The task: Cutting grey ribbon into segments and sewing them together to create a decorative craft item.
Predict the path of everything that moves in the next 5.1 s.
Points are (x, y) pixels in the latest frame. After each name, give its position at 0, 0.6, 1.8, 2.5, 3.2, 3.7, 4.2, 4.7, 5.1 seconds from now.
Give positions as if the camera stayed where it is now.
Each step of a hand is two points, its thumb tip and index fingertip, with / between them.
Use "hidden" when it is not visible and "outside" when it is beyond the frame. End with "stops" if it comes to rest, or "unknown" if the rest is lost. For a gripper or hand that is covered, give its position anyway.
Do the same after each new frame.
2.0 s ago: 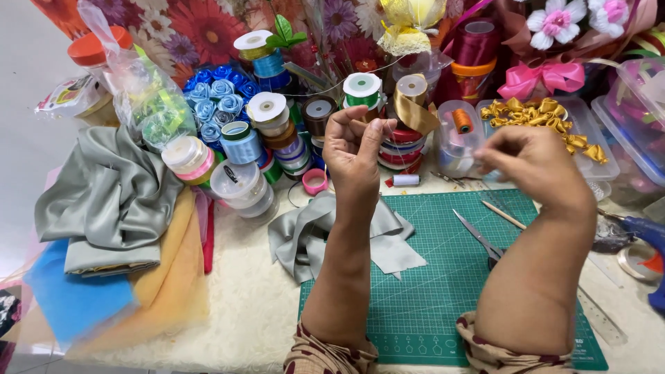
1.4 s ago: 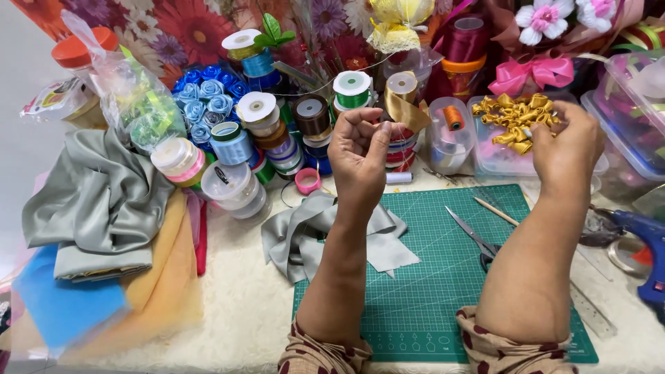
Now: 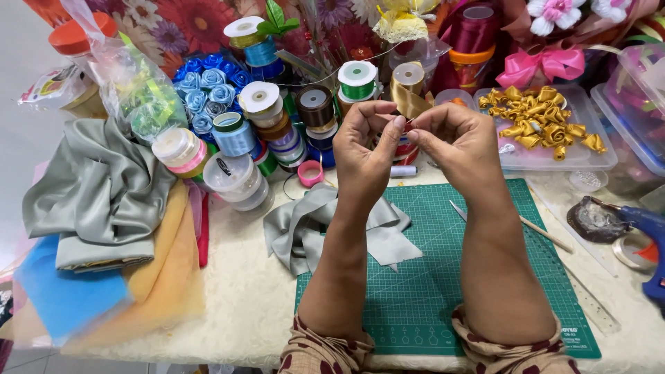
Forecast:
sewing needle: (391, 118) (394, 120) (396, 120) (380, 118) (378, 118) (373, 114) (374, 114) (370, 117) (367, 114)
length of pale sewing thread: (407, 127) (412, 135) (409, 144) (387, 139) (382, 139) (396, 128) (378, 140) (376, 133) (378, 131)
left hand: (402, 117)/(396, 105) (411, 123)/(399, 103) (386, 106)/(392, 110) (361, 105)/(367, 108) (365, 107)/(370, 108) (356, 104)/(362, 106) (363, 107)/(366, 107) (356, 106)/(361, 108) (351, 105)/(356, 107)
right hand: (404, 137)/(409, 127) (417, 130)/(413, 136) (411, 146)/(410, 138) (384, 152)/(389, 140) (378, 150)/(382, 146) (405, 138)/(408, 137) (378, 162)/(382, 159) (378, 140)/(381, 135) (387, 134)/(390, 128)

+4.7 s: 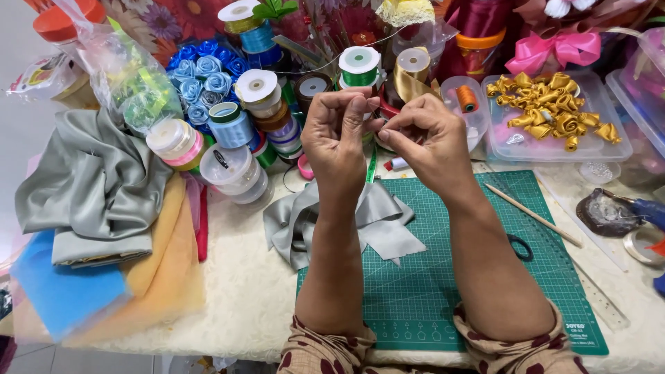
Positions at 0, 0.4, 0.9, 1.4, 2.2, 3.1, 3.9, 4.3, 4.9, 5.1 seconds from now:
length of pale sewing thread: (378, 125) (380, 123) (381, 128) (379, 137) (386, 125) (405, 134) hidden hidden (384, 79) (355, 75)
left hand: (357, 97)/(362, 98) (352, 95)/(357, 97) (357, 96)/(362, 98) (360, 96)/(363, 99) (366, 99)/(370, 101) (399, 98)/(400, 106) (444, 52)/(440, 62) (454, 43)/(454, 49) (377, 7)/(380, 20) outside
right hand: (380, 132)/(384, 127) (390, 126)/(393, 119) (386, 136)/(383, 121) (388, 150)/(380, 135) (395, 131)/(396, 132) (409, 166)/(404, 166) (398, 167)/(402, 172) (400, 167)/(408, 172) (403, 164)/(398, 164) (404, 162)/(401, 163)

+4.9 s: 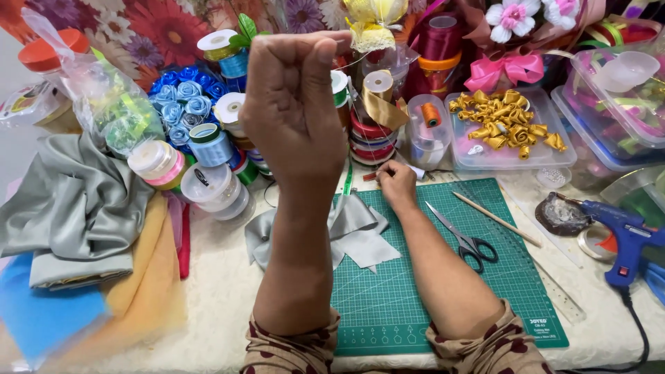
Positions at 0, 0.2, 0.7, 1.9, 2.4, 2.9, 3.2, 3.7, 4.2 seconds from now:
length of pale sewing thread: (353, 99) (327, 96) (254, 139) (204, 254) (208, 262) (210, 258) (207, 258) (173, 272) (142, 283)
left hand: (323, 45)/(328, 54) (265, 27)/(270, 38) (86, 102)/(99, 116) unknown
right hand: (380, 176)/(376, 177) (381, 175)/(378, 175) (403, 175)/(399, 174) (422, 178)/(415, 178) (429, 176)/(419, 175) (436, 178)/(440, 179) (433, 178)/(433, 181) (427, 177)/(424, 178) (330, 191)/(326, 164)

